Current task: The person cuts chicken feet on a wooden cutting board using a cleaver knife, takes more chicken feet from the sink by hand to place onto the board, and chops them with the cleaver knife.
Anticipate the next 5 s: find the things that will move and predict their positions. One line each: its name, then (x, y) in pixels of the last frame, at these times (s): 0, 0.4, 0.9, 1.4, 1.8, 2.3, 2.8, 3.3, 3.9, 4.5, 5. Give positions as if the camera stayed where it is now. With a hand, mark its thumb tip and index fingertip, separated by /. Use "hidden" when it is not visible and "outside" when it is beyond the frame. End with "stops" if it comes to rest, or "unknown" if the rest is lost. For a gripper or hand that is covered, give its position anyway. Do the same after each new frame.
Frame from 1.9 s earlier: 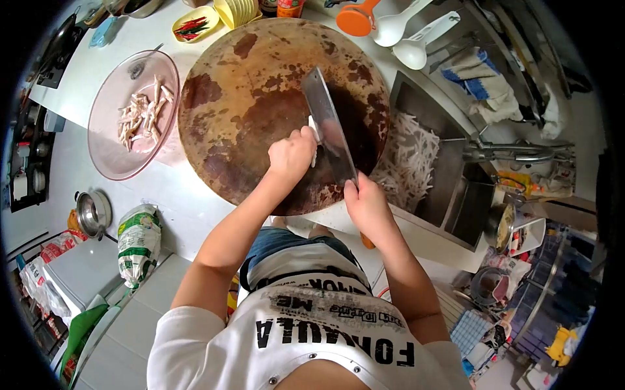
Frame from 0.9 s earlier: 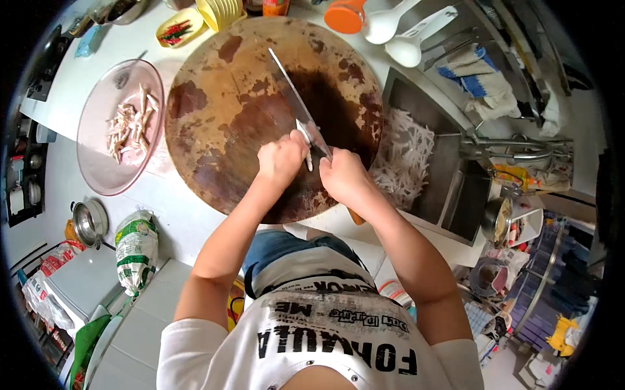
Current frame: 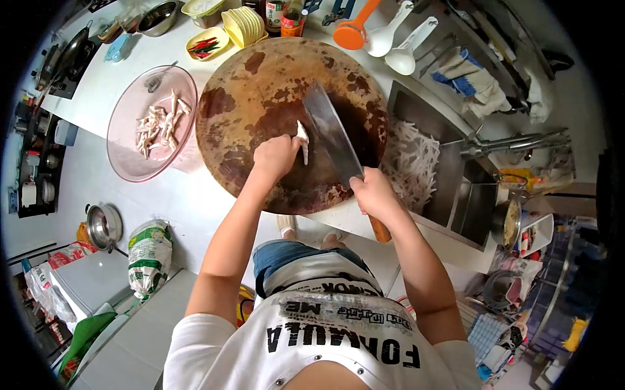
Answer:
cleaver with wooden handle: (335, 138) (321, 129) (303, 132) (296, 120) (284, 124) (289, 113) (305, 135) (309, 129) (292, 98) (318, 107) (303, 127)
left hand: (297, 143)/(287, 149) (287, 144)/(282, 144) (291, 139)/(290, 136) (289, 140)/(288, 137) (290, 139)/(287, 137) (271, 113)/(268, 111) (334, 106)/(329, 75) (348, 102)/(346, 65) (289, 133)/(290, 131) (286, 153)/(286, 147) (288, 142)/(287, 135)
right hand: (352, 180)/(355, 188) (330, 174)/(332, 178) (327, 172)/(332, 177) (318, 158)/(325, 166) (313, 162)/(320, 165) (313, 152)/(323, 157) (316, 151)/(323, 157) (324, 144)/(333, 155) (311, 134)/(317, 144) (337, 140)/(345, 151) (326, 158)/(332, 169)

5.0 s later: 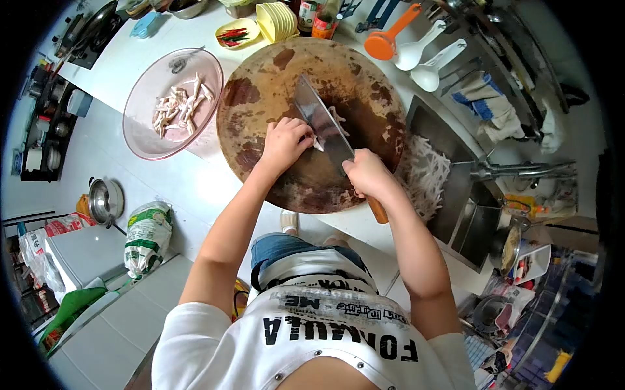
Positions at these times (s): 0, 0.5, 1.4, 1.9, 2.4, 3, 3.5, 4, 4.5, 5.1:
cleaver with wooden handle: (327, 129) (332, 132) (400, 140) (379, 136) (437, 167) (456, 189) (440, 147) (354, 127) (351, 122) (355, 133)
chicken foot: (317, 143) (317, 150) (344, 128) (201, 73) hidden hidden hidden hidden hidden hidden
chicken foot: hidden hidden hidden hidden hidden hidden (403, 148) (310, 134) (323, 144) (336, 145)
left hand: (309, 141)/(309, 134) (308, 151)/(307, 143) (338, 122)/(347, 114) (202, 82)/(202, 80) (393, 181)/(393, 175) (393, 196)/(392, 191) (404, 143)/(403, 144) (291, 125)/(279, 124) (311, 149)/(299, 144) (337, 149)/(325, 157)
right hand: (346, 162)/(349, 173) (362, 168)/(365, 173) (403, 180)/(402, 190) (383, 168)/(381, 175) (433, 189)/(430, 197) (456, 211)/(455, 219) (441, 180)/(441, 188) (366, 163)/(366, 168) (364, 164)/(363, 171) (364, 184)/(361, 183)

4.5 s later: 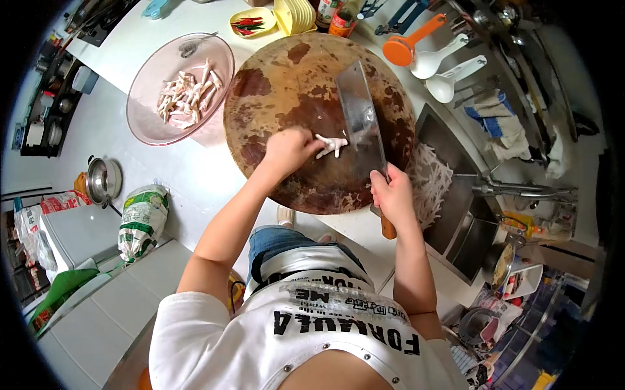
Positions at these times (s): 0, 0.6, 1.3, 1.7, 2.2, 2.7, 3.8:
cleaver with wooden handle: (363, 127) (365, 138) (360, 138) (352, 122) (363, 106) (362, 158) (338, 146)
chicken foot: (331, 145) (344, 147) (342, 144) (342, 145) (355, 141) (334, 153) (330, 161)
left hand: (319, 148)/(307, 143) (344, 152)/(332, 158) (341, 154)/(331, 156) (340, 155)/(329, 157) (351, 149)/(341, 152) (334, 155)/(320, 161) (325, 155)/(324, 150)
right hand: (371, 170)/(370, 177) (369, 191)/(366, 189) (365, 186)/(364, 189) (357, 164)/(358, 170) (373, 157)/(371, 160) (376, 206)/(380, 214) (351, 195)/(352, 195)

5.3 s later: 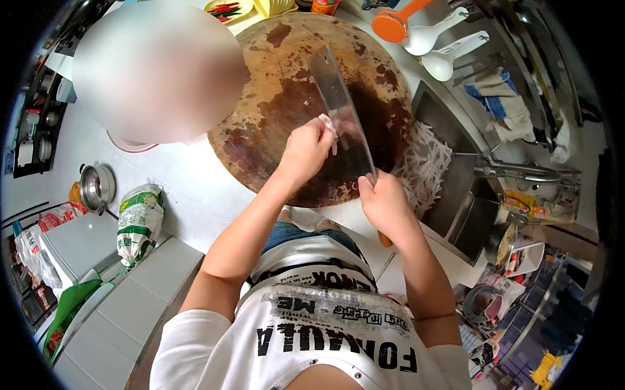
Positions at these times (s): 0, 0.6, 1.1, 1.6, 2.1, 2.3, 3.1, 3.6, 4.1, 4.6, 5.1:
cleaver with wooden handle: (345, 117) (341, 156) (348, 148) (415, 156) (410, 153) (393, 123) (347, 98) stops
chicken foot: (329, 128) (317, 144) (317, 151) (344, 141) (201, 65) hidden hidden hidden hidden hidden hidden
left hand: (330, 127)/(325, 137) (309, 137)/(305, 143) (307, 144)/(302, 137) (329, 144)/(356, 128) (195, 78)/(193, 64) (195, 76)/(197, 62) (351, 119)/(347, 105) (353, 120)/(352, 107) stops
right hand: (362, 179)/(364, 182) (364, 208)/(370, 220) (369, 193)/(370, 203) (416, 203)/(415, 217) (412, 198)/(408, 203) (394, 174)/(396, 173) (553, 289)/(530, 308) (541, 319)/(523, 327) (533, 316)/(520, 322) (409, 157)/(412, 148) (392, 148)/(393, 137)

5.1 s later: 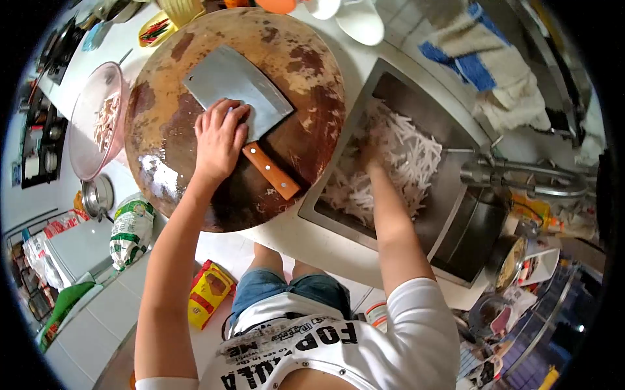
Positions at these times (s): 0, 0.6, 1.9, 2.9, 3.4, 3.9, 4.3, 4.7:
cleaver with wooden handle: (244, 99) (244, 99) (244, 99) (232, 96) (316, 98) (437, 175) (424, 178) (348, 142)
handful of chicken feet: hidden (388, 172) (408, 167) (166, 114) stops
left hand: (243, 126)/(244, 108) (363, 171)/(350, 156) (407, 185)/(404, 185) (114, 124)/(113, 118) (217, 167)/(188, 138) (380, 205)/(384, 185) (342, 153)/(323, 120) (243, 155)/(227, 155)
right hand: (357, 149)/(359, 134) (384, 176)/(399, 170) (415, 179)/(409, 172) (230, 143)/(244, 109) (328, 179)/(350, 164) (419, 259)/(435, 248) (418, 250)/(426, 240) (346, 229)/(367, 217)

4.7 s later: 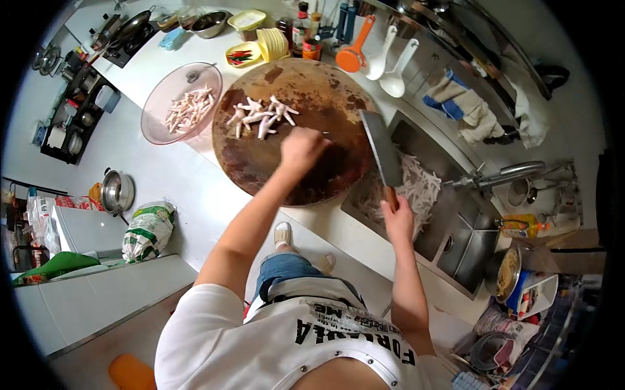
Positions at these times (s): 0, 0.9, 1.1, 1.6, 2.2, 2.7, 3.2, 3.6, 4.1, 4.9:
cleaver with wooden handle: (382, 152) (363, 120) (369, 129) (339, 145) (316, 158) (318, 141) (330, 143) (326, 139) (344, 154) (321, 165)
chicken foot: (325, 142) (310, 165) (314, 172) (312, 163) (309, 153) (310, 152) (317, 154) (318, 154) (310, 159) (309, 164)
left hand: (328, 143)/(315, 143) (299, 146)/(307, 134) (310, 172)/(315, 166) unknown
right hand: (383, 201)/(394, 198) (356, 151)/(355, 152) (361, 165)/(362, 172) (330, 181)/(331, 172) (315, 191)/(319, 182) (317, 172)/(320, 167) (328, 172)/(329, 174) (325, 171)/(329, 174) (336, 187)/(339, 192) (326, 195)/(329, 193)

